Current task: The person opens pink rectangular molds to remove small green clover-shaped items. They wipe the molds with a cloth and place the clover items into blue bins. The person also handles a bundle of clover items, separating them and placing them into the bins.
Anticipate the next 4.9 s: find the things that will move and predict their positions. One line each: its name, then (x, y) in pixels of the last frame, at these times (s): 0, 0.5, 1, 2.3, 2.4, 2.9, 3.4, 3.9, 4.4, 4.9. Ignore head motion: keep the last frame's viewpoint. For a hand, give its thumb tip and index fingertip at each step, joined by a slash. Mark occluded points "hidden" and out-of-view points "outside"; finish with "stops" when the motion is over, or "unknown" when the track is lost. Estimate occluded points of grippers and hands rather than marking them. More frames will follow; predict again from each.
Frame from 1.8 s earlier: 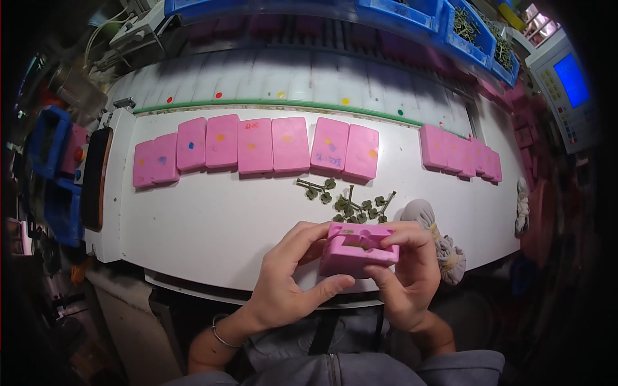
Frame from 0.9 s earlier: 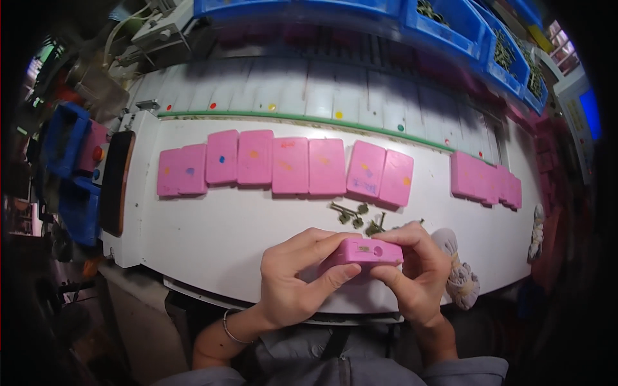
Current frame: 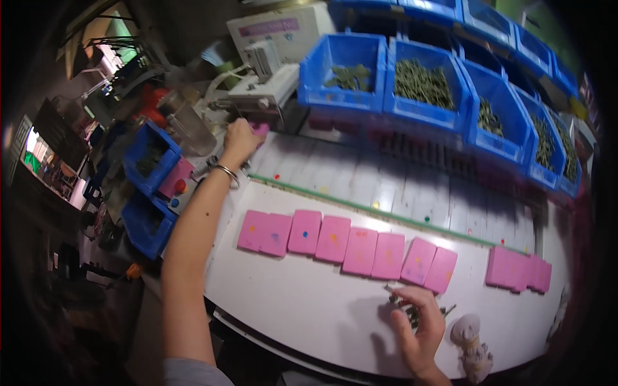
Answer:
green clover sprig: (411, 311) (411, 311) (402, 322) (390, 358) (388, 356) (390, 351) (383, 349) (385, 356) (248, 298) (213, 310)
white drawer: (290, 358) (290, 358) (290, 358) (290, 358) (290, 358) (290, 358) (290, 358) (290, 358) (290, 358) (306, 341)
left hand: (266, 131)/(250, 135) (375, 310)/(379, 302) (375, 333)/(382, 323) (383, 372)/(390, 334) (382, 374)/(388, 326) (380, 372)/(383, 342) (387, 365)/(390, 353) (376, 366)/(372, 353) (226, 305)/(223, 291) (200, 313)/(197, 301)
right hand: (395, 314)/(400, 293) (422, 308)/(423, 293) (423, 322)/(421, 309) (408, 366)/(413, 361) (407, 364)/(412, 357) (401, 366)/(413, 357) (395, 364)/(407, 357) (402, 366)/(410, 360) (322, 375)/(312, 361) (257, 330)/(258, 324)

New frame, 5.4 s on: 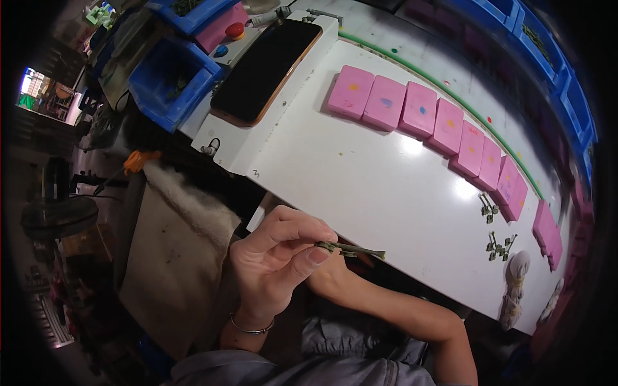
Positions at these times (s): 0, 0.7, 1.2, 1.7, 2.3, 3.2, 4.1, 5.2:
green clover sprig: (346, 251) (428, 292) (456, 295) (455, 284) (450, 263) (462, 271) (416, 234) (428, 220)
green clover sprig: (494, 246) (494, 246) (494, 246) (494, 246) (494, 246) (494, 246) (494, 246) (480, 296)
small metal scalpel blade: hidden (445, 299) (456, 296) (482, 270) (468, 268) stops
white drawer: (333, 270) (352, 287) stops
left hand: (326, 254)/(325, 230) (418, 297)/(423, 279) (451, 298)/(444, 287) (443, 275)/(449, 256) (442, 244)/(448, 227) (458, 283)/(464, 275) (418, 253)/(413, 255) (475, 305)/(484, 277)
right hand: (285, 255)/(283, 239) (450, 298)/(465, 295) (455, 299)/(473, 295) (479, 276)/(496, 268) (442, 292)/(468, 269) (458, 290)/(473, 275) (485, 250)/(493, 243) (496, 294)/(499, 284)

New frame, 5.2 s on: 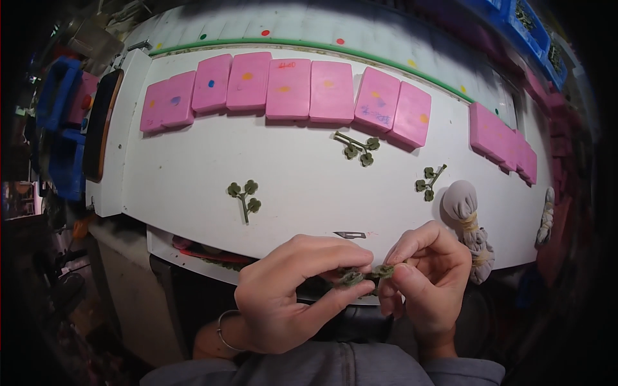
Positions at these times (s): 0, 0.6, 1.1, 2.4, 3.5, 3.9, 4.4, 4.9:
green clover sprig: (367, 275) (357, 270) (354, 266) (323, 268) (333, 275) (331, 274) (332, 273) (336, 272)
small metal scalpel blade: (351, 234) (351, 234) (351, 234) (375, 262) (356, 284) (354, 287) (358, 281) (361, 281)
left hand: (361, 289)/(353, 252) (357, 275)/(353, 231) (363, 276)/(366, 263) (323, 272)/(322, 254) (336, 281)/(334, 264) (333, 278)/(332, 266) (333, 277)/(332, 263) (334, 275)/(337, 264)
right hand: (391, 272)/(396, 254) (375, 284)/(392, 269) (363, 281)/(382, 265) (373, 281)/(378, 271) (375, 299)/(390, 279) (368, 304)/(387, 280) (368, 301)/(386, 278) (378, 298)/(394, 277)

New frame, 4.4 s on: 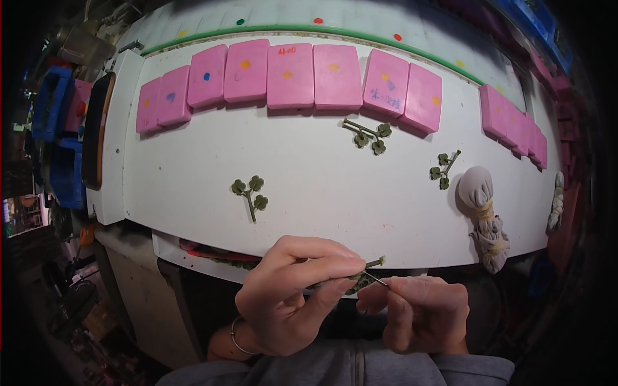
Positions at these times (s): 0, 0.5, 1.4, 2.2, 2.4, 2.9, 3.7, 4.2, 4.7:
green clover sprig: (350, 273) (354, 272) (356, 270) (357, 262) (360, 261) (361, 262) (355, 239) (325, 245) (319, 276)
small metal scalpel blade: (377, 280) (381, 280) hidden (378, 283) (387, 275) (384, 270) (394, 213) (388, 212) (364, 263)
left hand: (350, 277)/(348, 262) (351, 274)/(353, 263) (351, 274)/(349, 260) (349, 270)/(354, 258) (352, 269)/(356, 256) (353, 270)/(357, 254) (349, 250)/(348, 214) (331, 253)/(331, 228) (320, 279)/(317, 265)
right hand: (387, 300)/(406, 276) (397, 296)/(413, 274) (389, 302)/(404, 282) (390, 290)/(406, 279) (395, 285)/(405, 270) (398, 282)/(408, 268) (377, 254)/(383, 231) (399, 229)/(407, 206) (367, 269)/(374, 259)

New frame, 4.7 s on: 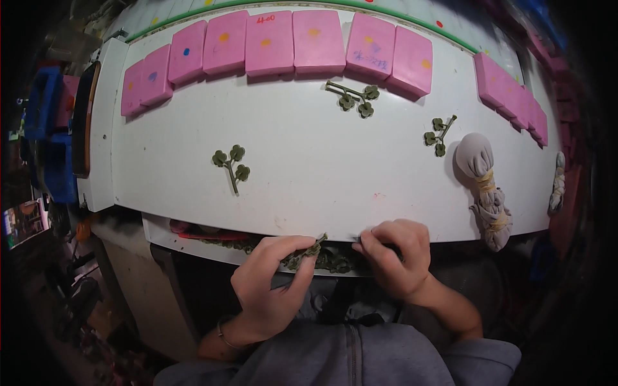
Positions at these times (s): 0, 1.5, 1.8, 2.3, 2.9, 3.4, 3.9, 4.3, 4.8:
green clover sprig: (307, 252) (317, 250) (315, 252) (233, 201) (221, 182) stops
green clover sprig: (353, 97) (353, 97) (353, 97) (353, 97) (334, 140) (367, 243) (376, 229) (371, 236) (361, 214)
small metal scalpel blade: (356, 238) (331, 243) (340, 231) (357, 208) (367, 199) (378, 190) stops
left hand: (310, 256)/(305, 241) (318, 251)/(312, 241) (316, 250)/(311, 241) (245, 198)/(234, 187) (263, 197)/(226, 162) (360, 255)/(342, 210) (364, 241)/(358, 197) (343, 238)/(327, 165) (364, 246)/(376, 198)
right hand: (361, 246)/(367, 233) (350, 261)/(338, 241) (346, 264)/(334, 238) (367, 205)/(376, 200) (337, 143)/(347, 130) (407, 234)/(403, 214) (413, 228)/(412, 208) (405, 237)/(415, 221) (386, 236)/(400, 214)

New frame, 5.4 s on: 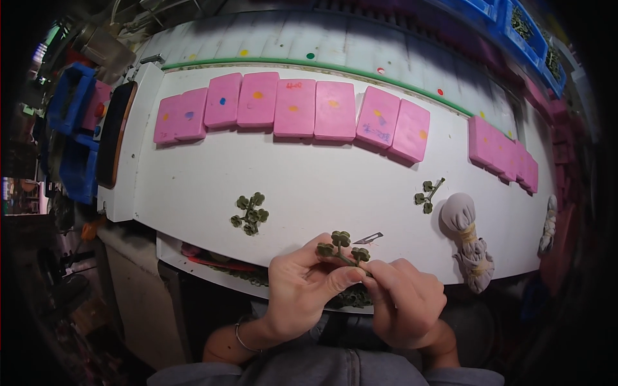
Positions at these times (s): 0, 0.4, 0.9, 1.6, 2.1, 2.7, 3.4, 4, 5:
green clover sprig: (250, 207) (250, 207) (250, 207) (250, 207) (250, 207) (250, 207) (250, 207) (250, 207) (226, 229)
green clover sprig: (247, 221) (247, 221) (247, 221) (247, 221) (247, 221) (247, 221) (247, 221) (247, 221) (224, 229)
green clover sprig: (343, 251) (336, 298) (253, 250) (235, 215) (235, 215) (235, 215) (235, 215) (235, 215) (224, 229)
green clover sprig: (428, 195) (428, 195) (428, 195) (379, 235) (357, 280) (344, 278) (348, 272) (196, 216) (223, 229)
left hand: (357, 275)/(356, 263) (349, 312)/(346, 300) (267, 256)/(260, 251) (290, 245)/(288, 243) (330, 286)/(319, 254) (351, 293)/(362, 276) (357, 292)/(358, 273) (210, 231)/(194, 204) (204, 196)/(243, 186)
right hand: (365, 279)/(368, 261) (361, 299)/(360, 325) (346, 300)/(368, 303) (396, 251)/(405, 241) (381, 283)/(395, 277) (374, 290)/(371, 289) (373, 295)/(372, 288) (287, 248)/(288, 214) (229, 221)/(211, 199)

